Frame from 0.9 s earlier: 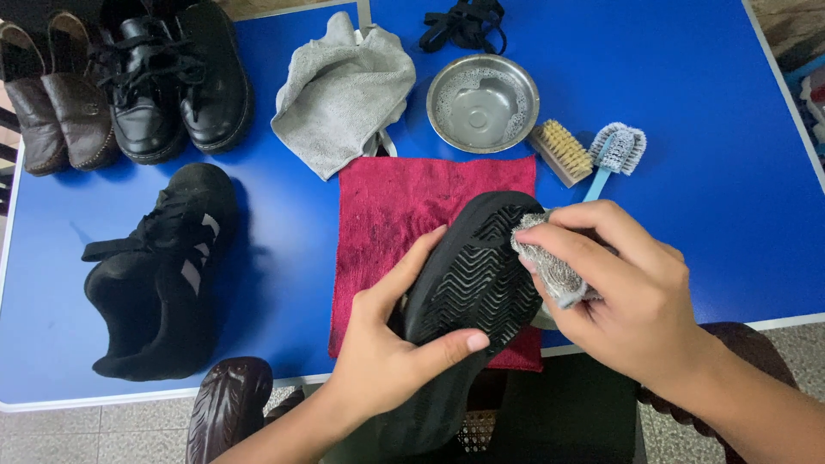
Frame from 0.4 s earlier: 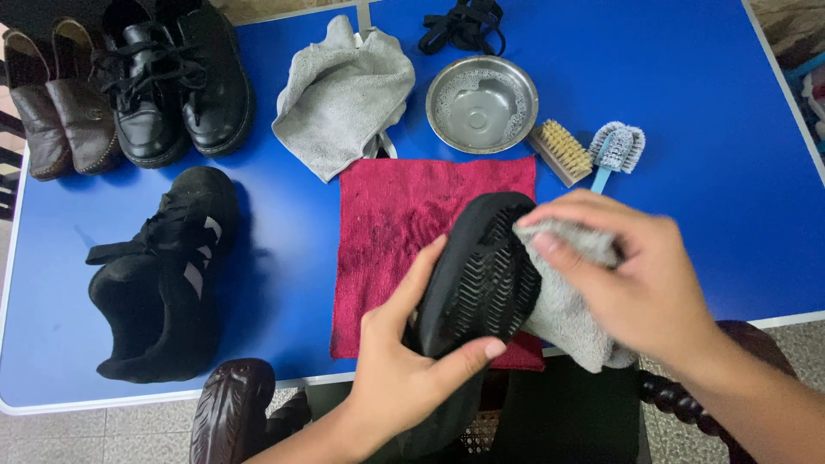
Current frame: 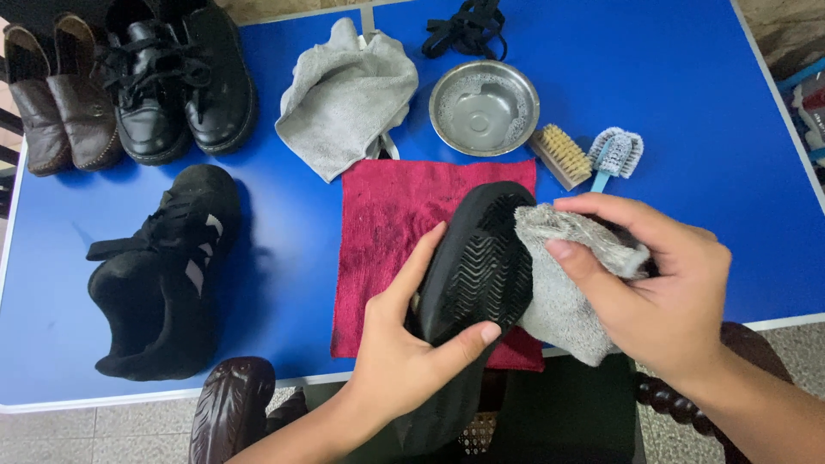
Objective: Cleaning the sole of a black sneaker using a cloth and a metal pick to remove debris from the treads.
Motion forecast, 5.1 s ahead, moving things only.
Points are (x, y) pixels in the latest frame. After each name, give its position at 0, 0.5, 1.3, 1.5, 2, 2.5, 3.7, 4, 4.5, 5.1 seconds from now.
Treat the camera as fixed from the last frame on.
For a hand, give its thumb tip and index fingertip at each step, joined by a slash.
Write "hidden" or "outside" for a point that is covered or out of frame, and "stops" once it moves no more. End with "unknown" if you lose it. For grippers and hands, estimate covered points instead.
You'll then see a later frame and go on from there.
black sneaker with herringbone sole: (472, 290) (487, 303) (484, 311) (487, 300) (491, 304) (504, 315) (497, 281) (500, 283) (474, 277) (496, 282)
stained gray cleaning cloth: (570, 284) (552, 290) (552, 299) (579, 292) (564, 300) (593, 317) (587, 298) (583, 286) (585, 276) (589, 280)
left hand: (493, 327)/(445, 225) (512, 355)/(461, 248) (512, 359)/(464, 259) (507, 346)/(462, 245) (516, 359)/(471, 250) (527, 365)/(476, 263) (509, 335)/(464, 232) (511, 341)/(464, 233) (470, 293)/(447, 208) (489, 329)/(457, 235)
right hand: (557, 239)/(564, 207) (546, 263)/(520, 242) (567, 279)/(537, 229) (570, 237)/(563, 212) (562, 258)/(532, 244) (556, 271)/(557, 261) (553, 273)/(554, 250) (557, 257)/(553, 235) (585, 220)/(584, 197) (559, 247)/(559, 235)

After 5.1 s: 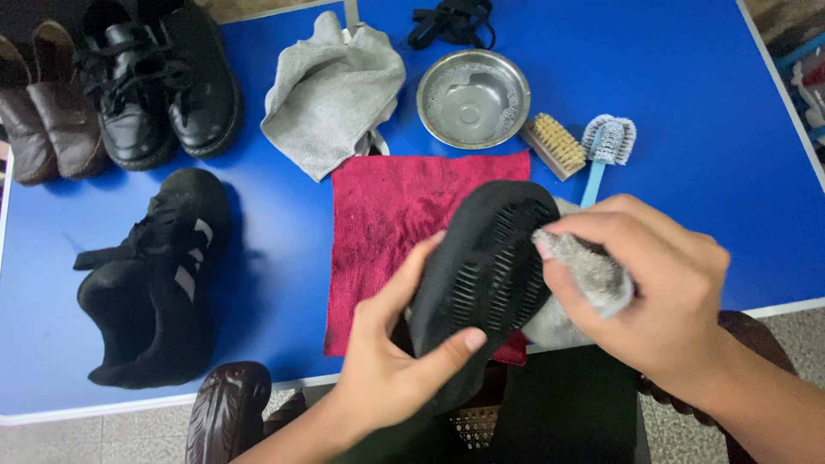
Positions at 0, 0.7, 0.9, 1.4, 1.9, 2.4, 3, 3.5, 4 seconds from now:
black sneaker with herringbone sole: (485, 281) (495, 293) (501, 292) (507, 302) (506, 296) (469, 291) (389, 252) (457, 281) (473, 286)
stained gray cleaning cloth: (580, 277) (599, 322) (624, 326) (611, 319) (611, 304) (573, 286) (585, 309) (547, 294) (568, 324)
left hand: (478, 330)/(444, 234) (496, 342)/(464, 244) (498, 341)/(464, 245) (509, 359)/(470, 264) (509, 338)/(473, 246) (471, 327)/(431, 233) (363, 274)/(342, 207) (449, 305)/(428, 216) (469, 333)/(442, 242)
right hand: (548, 244)/(548, 231) (570, 248)/(575, 236) (570, 243)/(582, 258) (576, 237)/(590, 226) (581, 225)/(588, 218) (573, 198)/(586, 192) (555, 257)/(535, 238) (532, 244)/(532, 231) (545, 258)/(547, 239)

